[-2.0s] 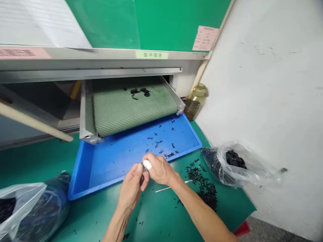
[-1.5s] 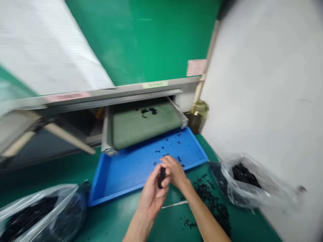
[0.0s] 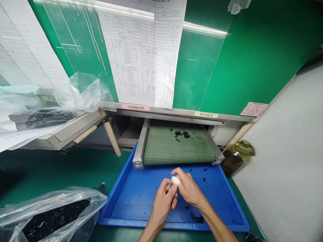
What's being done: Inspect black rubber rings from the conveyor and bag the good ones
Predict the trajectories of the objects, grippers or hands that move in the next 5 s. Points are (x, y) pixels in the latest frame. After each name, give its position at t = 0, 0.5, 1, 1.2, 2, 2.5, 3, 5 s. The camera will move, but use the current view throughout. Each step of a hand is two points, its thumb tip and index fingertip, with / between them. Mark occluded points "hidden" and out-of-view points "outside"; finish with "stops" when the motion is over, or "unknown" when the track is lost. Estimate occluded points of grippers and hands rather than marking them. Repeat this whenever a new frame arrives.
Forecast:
first stack of black rubber rings: (171, 195) (166, 205) (170, 192) (173, 193) (171, 188) (168, 190) (167, 195) hidden
black rubber ring: (187, 136) (187, 136) (179, 176) (175, 183) hidden hidden hidden hidden
black rubber ring: hidden hidden (187, 138) (187, 138) (175, 173) (173, 181) hidden hidden
left hand: (175, 181)/(174, 187) (170, 191)/(170, 188) (169, 176)/(174, 177) (173, 178)/(177, 179) (172, 173)/(175, 177) (172, 177)/(173, 183) (171, 184)/(172, 181) outside
right hand: (179, 178)/(174, 177) (186, 130)/(188, 130) (179, 169)/(177, 171) (178, 173)/(174, 176) (183, 169)/(175, 166) (180, 169)/(174, 170) (182, 137)/(178, 135) unknown

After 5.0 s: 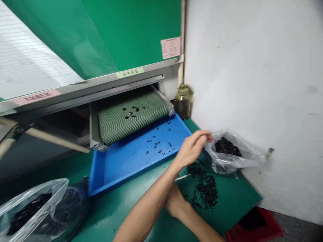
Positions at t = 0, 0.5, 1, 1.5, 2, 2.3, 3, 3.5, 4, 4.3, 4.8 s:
thin metal trimming knife: (182, 177) (182, 177) (174, 182) (167, 154) (163, 141) (157, 143) (157, 141) (159, 143) (151, 148) (151, 144) (150, 137)
small black rubber disc: (127, 118) (127, 118) (127, 118) (125, 119) (123, 122) (126, 139) (123, 144) (124, 145) (128, 143) (124, 144) hidden
small black rubber disc: hidden hidden hidden hidden (121, 123) (121, 123) (121, 123) (121, 123) (121, 123) (121, 123) (121, 138)
left hand: (204, 139)/(209, 136) (110, 154)/(111, 154) (115, 148)/(117, 147) (128, 114)/(129, 114) (121, 122)/(122, 121) (126, 141)/(125, 139) (122, 145)/(124, 141) (122, 146)/(126, 142) (127, 143)/(128, 141) (124, 143)/(124, 142) (117, 138)/(123, 136)

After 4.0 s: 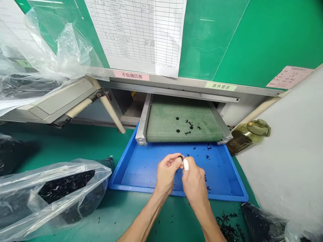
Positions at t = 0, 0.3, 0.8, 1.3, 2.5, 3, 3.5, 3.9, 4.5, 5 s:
thin metal trimming knife: (194, 173) (195, 168) (197, 159) (204, 166) hidden (208, 173) (209, 169) (206, 177) (204, 148) (201, 165)
small black rubber disc: (181, 158) (173, 155) hidden hidden hidden hidden hidden hidden hidden hidden
small black rubber disc: (178, 131) (178, 131) (174, 147) (176, 154) hidden hidden hidden hidden hidden hidden
small black rubber disc: (191, 127) (191, 127) (191, 127) (191, 127) hidden (181, 157) (181, 162) (180, 162) (170, 164) hidden
small black rubber disc: (177, 118) (177, 118) (177, 118) (177, 118) (177, 118) (177, 118) (177, 118) (177, 118) (177, 118) (172, 154)
left hand: (182, 159)/(181, 155) (175, 154)/(173, 152) (174, 146)/(176, 145) (176, 152)/(179, 151) (179, 150)/(181, 148) (180, 156)/(183, 156) (182, 160)/(184, 162) (181, 159)/(182, 162) (173, 158)/(173, 157) (170, 152)/(174, 155)
right hand: (187, 164)/(181, 167) (186, 143)/(181, 137) (185, 152)/(175, 146) (186, 159)/(180, 158) (192, 141)/(188, 136) (194, 165)/(184, 156) (193, 166)/(184, 163) (188, 166)/(183, 167) (186, 135)/(182, 129) (181, 155)/(170, 151)

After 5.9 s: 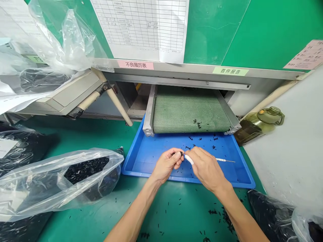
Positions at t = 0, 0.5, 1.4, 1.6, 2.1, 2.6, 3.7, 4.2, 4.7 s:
thin metal trimming knife: (211, 159) (210, 157) hidden hidden hidden outside hidden hidden hidden
left hand: (182, 153)/(183, 153) (182, 154)/(184, 158) (178, 162)/(176, 169) (163, 179)/(163, 178) (74, 174)/(86, 171) unknown
right hand: (194, 157)/(185, 157) (193, 158)/(187, 161) (195, 181)/(190, 182) (197, 205)/(192, 201) (202, 240)/(189, 229) outside/(187, 230) (196, 90)/(197, 89) (174, 153)/(174, 153) (179, 151)/(176, 149)

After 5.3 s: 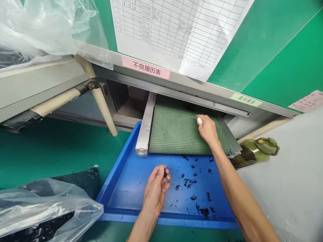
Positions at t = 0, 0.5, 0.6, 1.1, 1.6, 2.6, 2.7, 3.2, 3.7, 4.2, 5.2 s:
second stack of black rubber rings: (165, 173) (163, 175) (162, 176) (173, 181) (173, 185) (168, 179) (170, 180) (178, 187) (172, 182) (170, 179) (184, 225)
black rubber ring: hidden hidden hidden hidden hidden hidden (202, 132) (182, 181) hidden hidden hidden
black rubber ring: hidden hidden hidden (194, 116) (194, 116) (194, 116) (194, 116) (194, 116) (194, 116) (194, 138) (194, 227)
left hand: (165, 166)/(164, 168) (164, 167)/(163, 168) (163, 167)/(163, 166) (174, 172)/(178, 177) (170, 170)/(177, 186) (169, 168)/(172, 173) (170, 168)/(174, 173) (180, 176)/(180, 184) (181, 178)/(178, 181) (174, 174)/(175, 170) (190, 202)/(189, 208)

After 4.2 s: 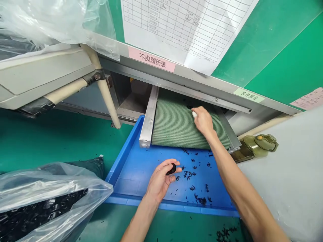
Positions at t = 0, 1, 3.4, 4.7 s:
thin metal trimming knife: hidden hidden outside (233, 230)
second stack of black rubber rings: (171, 169) (184, 207) hidden hidden
black rubber ring: (195, 131) (192, 207) hidden hidden
left hand: (175, 164)/(176, 160) (189, 188)/(188, 194) outside (212, 138)/(211, 131)
right hand: (197, 115)/(191, 110) (191, 196)/(191, 199) outside (226, 221)/(215, 208)

